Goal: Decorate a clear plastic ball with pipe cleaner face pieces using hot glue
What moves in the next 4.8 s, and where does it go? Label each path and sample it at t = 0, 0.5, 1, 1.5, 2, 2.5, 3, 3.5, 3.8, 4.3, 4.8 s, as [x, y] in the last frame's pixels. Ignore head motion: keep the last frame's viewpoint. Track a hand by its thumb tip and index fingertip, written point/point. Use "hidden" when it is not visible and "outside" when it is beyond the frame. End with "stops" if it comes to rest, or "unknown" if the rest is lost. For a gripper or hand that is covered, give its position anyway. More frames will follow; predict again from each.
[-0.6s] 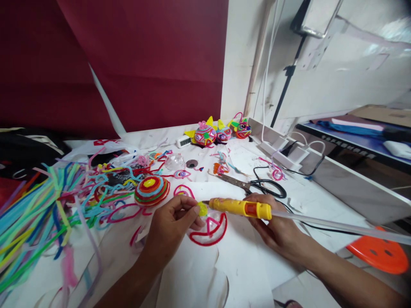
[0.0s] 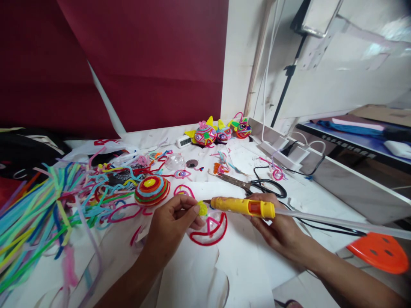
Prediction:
yellow hot glue gun: [249, 207] [247, 209] [248, 207] [250, 196] [248, 187] [248, 200] [244, 204] [244, 204] stops
right hand: [253, 216]/[248, 210] [251, 216]/[246, 210] [251, 216]/[247, 210] [247, 211]/[248, 201] [247, 198]/[251, 192] [252, 217]/[255, 201] [251, 220]/[249, 209] stops

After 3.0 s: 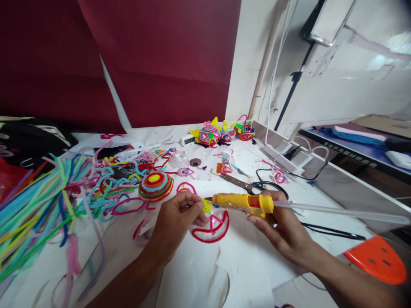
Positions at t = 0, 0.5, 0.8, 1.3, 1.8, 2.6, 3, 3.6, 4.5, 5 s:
yellow hot glue gun: [249, 202] [248, 203] [248, 203] [250, 205] [250, 205] [254, 185] [254, 189] stops
left hand: [207, 203]/[202, 203] [206, 203]/[202, 203] [206, 203]/[202, 202] [206, 203]/[201, 202] [206, 204]/[201, 204] [207, 202]/[202, 201] [206, 201]/[202, 201] [209, 202]/[203, 202] [210, 207]/[207, 207] [211, 212]/[210, 212]
right hand: [255, 219]/[253, 207] [254, 219]/[253, 208] [255, 219]/[252, 208] [256, 220]/[253, 208] [256, 220]/[254, 208] [257, 198]/[260, 192] [255, 195]/[256, 186] [213, 207]/[213, 209] [215, 208]/[214, 213] [215, 212]/[213, 211]

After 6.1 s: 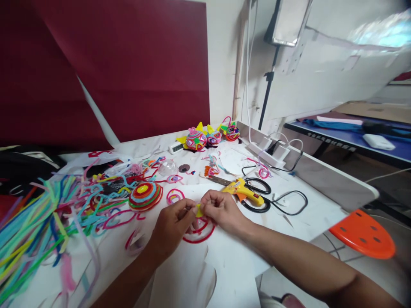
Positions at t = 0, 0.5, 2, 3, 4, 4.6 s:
small yellow pipe cleaner coil: [199, 210] [202, 207] [226, 197] [198, 198] [197, 200] [197, 209]
right hand: [201, 209]/[202, 210] [205, 204]/[205, 205] [228, 195]/[231, 198] [199, 198]/[203, 199] [202, 198]/[202, 205] [202, 206]/[201, 212]

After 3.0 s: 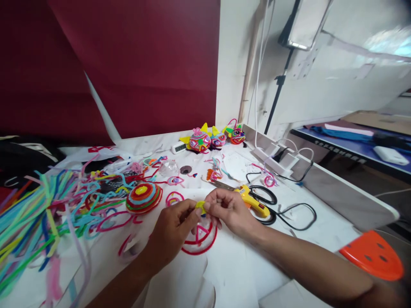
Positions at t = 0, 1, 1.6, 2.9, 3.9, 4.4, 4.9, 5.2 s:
yellow hot glue gun: [248, 198] [248, 198] [248, 198] [248, 198] [242, 196] [238, 188] [245, 203] [238, 213]
small yellow pipe cleaner coil: [201, 207] [200, 208] [200, 219] [200, 216] [196, 211] [192, 207] stops
left hand: [202, 211]/[197, 223] [200, 211]/[196, 223] [197, 214]/[198, 219] [194, 219]/[197, 211] [193, 211]/[188, 208] [188, 208]/[186, 204] [185, 205]/[185, 202] [185, 205]/[184, 203]
right hand: [202, 208]/[206, 209] [205, 207]/[205, 214] [206, 217]/[203, 222] [207, 220]/[206, 226] [249, 207]/[251, 204] [248, 203]/[247, 199] [238, 217]/[239, 207] [236, 219]/[230, 208]

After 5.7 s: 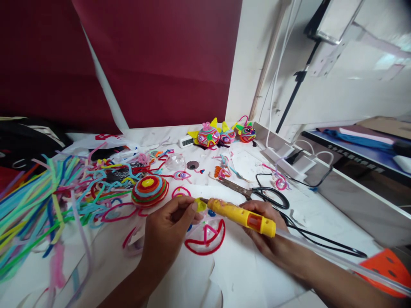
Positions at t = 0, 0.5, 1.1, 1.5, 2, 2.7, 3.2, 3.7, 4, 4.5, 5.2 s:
yellow hot glue gun: [245, 218] [245, 218] [245, 217] [245, 217] [245, 217] [247, 193] [247, 200] [254, 199] stops
small yellow pipe cleaner coil: [200, 205] [201, 205] [201, 204] [201, 205] [202, 205] [198, 203] [200, 205] [203, 211] [204, 211] [205, 215] [207, 220]
left hand: [197, 204]/[196, 202] [197, 206]/[197, 203] [197, 206]/[196, 204] [197, 206]/[196, 204] [197, 206]/[197, 204] [195, 201]/[192, 199] [196, 203]/[194, 202] [201, 208]/[198, 206] [200, 209]/[199, 207] [201, 217]/[203, 213] [202, 219]/[207, 221]
right hand: [248, 223]/[244, 213] [248, 223]/[244, 214] [248, 223]/[244, 214] [249, 224]/[245, 213] [249, 223]/[245, 213] [245, 207]/[249, 200] [247, 201]/[245, 196] [208, 211]/[209, 215] [211, 212]/[211, 217] [213, 214]/[212, 217] [212, 217]/[204, 217]

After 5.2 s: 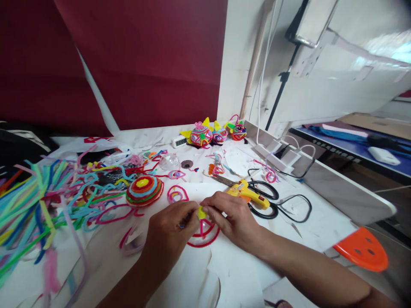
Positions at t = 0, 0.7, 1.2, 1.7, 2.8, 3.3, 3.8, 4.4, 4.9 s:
left hand: [197, 212]/[202, 213] [200, 211]/[201, 212] [200, 211]/[199, 216] [199, 213]/[200, 217] [202, 214]/[203, 217] [206, 216]/[201, 198] [206, 216]/[206, 201] stops
right hand: [207, 209]/[199, 210] [208, 209]/[207, 214] [205, 210]/[205, 217] [207, 214]/[206, 221] [207, 214]/[208, 219] [208, 212]/[212, 211] stops

